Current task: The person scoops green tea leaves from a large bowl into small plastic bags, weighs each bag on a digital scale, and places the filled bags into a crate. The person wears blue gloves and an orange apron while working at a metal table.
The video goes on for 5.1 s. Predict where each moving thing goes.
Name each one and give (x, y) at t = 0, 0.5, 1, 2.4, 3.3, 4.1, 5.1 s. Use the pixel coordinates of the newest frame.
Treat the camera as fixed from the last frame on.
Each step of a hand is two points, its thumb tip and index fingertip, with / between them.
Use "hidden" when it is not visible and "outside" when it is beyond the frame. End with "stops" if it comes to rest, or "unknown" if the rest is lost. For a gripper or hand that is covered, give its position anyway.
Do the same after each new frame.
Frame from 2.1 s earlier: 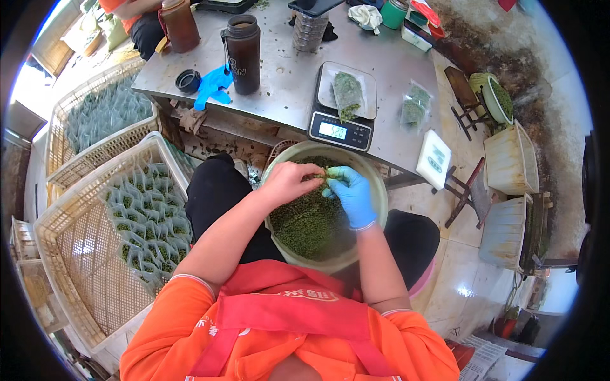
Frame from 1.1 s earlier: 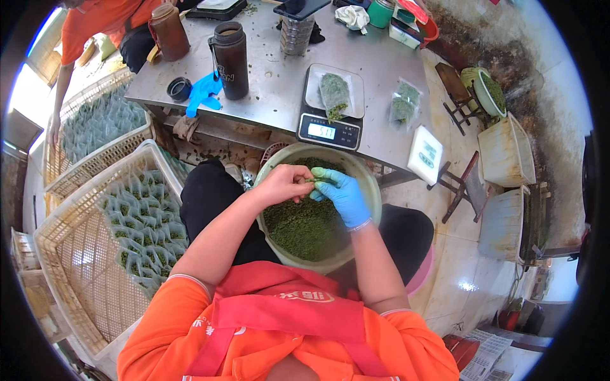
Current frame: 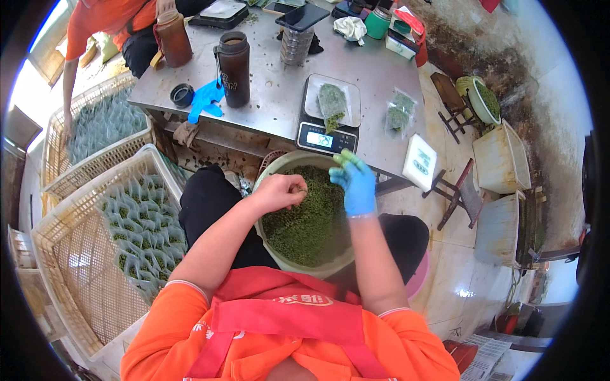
small clear bag of greens: (332, 104) (332, 104) (330, 102) (284, 131) (293, 137) (275, 133) (124, 255)
small clear bag of greens: (396, 118) (396, 118) (396, 118) (396, 118) (396, 118) (366, 91) (335, 104)
small green sprig: (341, 158) (330, 123) hidden hidden hidden hidden hidden
left hand: (304, 195)/(303, 192) (285, 145)/(280, 144) (285, 135)/(280, 132) (278, 142)/(277, 118) (285, 150)/(282, 124) (267, 134)/(259, 125) (113, 244)/(103, 243)
right hand: (346, 161)/(343, 150) (332, 158)/(331, 145) (325, 139)/(331, 123) (289, 150)/(286, 144) (290, 154)/(282, 141) (373, 106)/(371, 92) (335, 184)/(331, 171)

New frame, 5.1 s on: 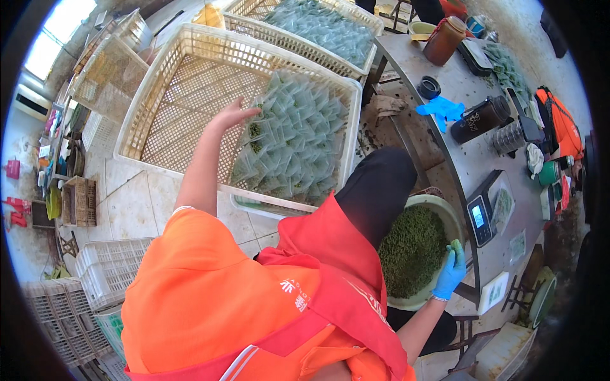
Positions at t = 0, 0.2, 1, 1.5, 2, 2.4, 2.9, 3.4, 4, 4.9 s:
small green sprig: hidden hidden hidden hidden (493, 220) (486, 224) (438, 233) (443, 227) hidden hidden
left hand: (257, 109)/(242, 98) (256, 101)/(242, 95) (254, 117)/(248, 104) (252, 109)/(249, 100) (410, 150)/(418, 140) (449, 216)/(457, 209) (436, 235)/(438, 230) (443, 234)/(445, 227) (448, 234)/(457, 224) (445, 232)/(444, 233)
right hand: (452, 251)/(456, 241) (442, 249)/(446, 238) (427, 254)/(430, 245) (399, 257)/(403, 254) (480, 226)/(495, 213) (476, 229)/(481, 225) (455, 246)/(458, 242) (482, 226)/(495, 210) (460, 238)/(465, 237) (487, 234)/(492, 228)

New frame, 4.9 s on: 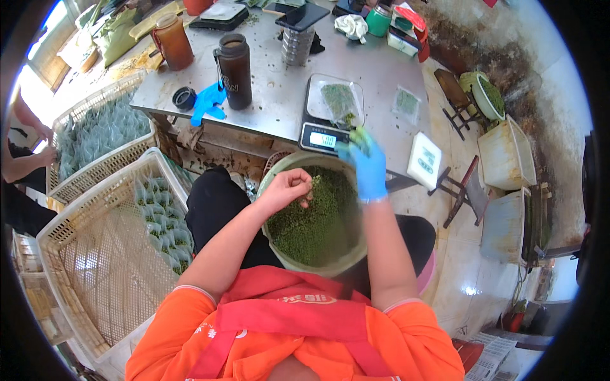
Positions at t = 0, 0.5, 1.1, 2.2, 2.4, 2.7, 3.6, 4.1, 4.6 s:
small clear bag of greens: (338, 101) (338, 101) (338, 101) (338, 101) (338, 101) (338, 101) (292, 126) (296, 136) (283, 132)
small green sprig: (352, 127) (334, 183) (336, 174) (352, 122) (350, 121) (350, 121) hidden hidden hidden
left hand: (310, 184)/(311, 185) (314, 187)/(315, 184) (312, 186)/(312, 186) (318, 200)/(317, 202) (319, 213)/(319, 208) (304, 172)/(303, 163) (290, 147)/(280, 122) (284, 148)/(286, 127) (293, 147)/(274, 123)
right hand: (350, 144)/(352, 131) (327, 188)/(329, 177) (341, 178)/(345, 172) (357, 137)/(362, 126) (359, 161)/(361, 149) (356, 159)/(358, 144) (299, 143)/(297, 137) (295, 156)/(287, 145) (397, 119)/(398, 104)

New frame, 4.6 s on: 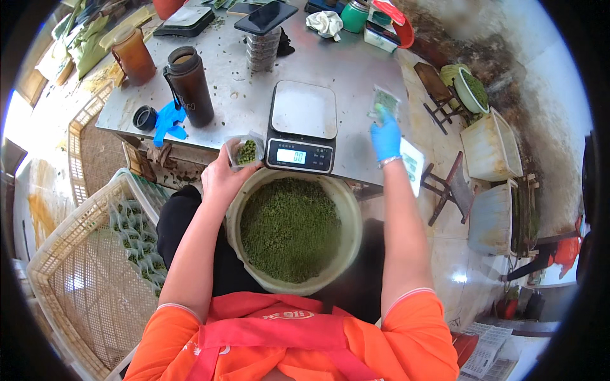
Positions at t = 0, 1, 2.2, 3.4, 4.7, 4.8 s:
small clear bag of greens: (246, 151) (104, 225) (116, 224) hidden hidden hidden
small clear bag of greens: (385, 104) (313, 126) (313, 126) (253, 151) (112, 216) (111, 215)
left hand: (259, 165)/(237, 140) (105, 221)/(101, 212) (204, 166)/(199, 153) (252, 167)/(239, 138) (111, 211)/(98, 204) (114, 208)/(102, 200)
right hand: (373, 124)/(374, 107) (348, 180)/(349, 166) (315, 177)/(319, 160) (255, 178)/(247, 168) (336, 162)/(320, 169) (334, 161)/(319, 167)

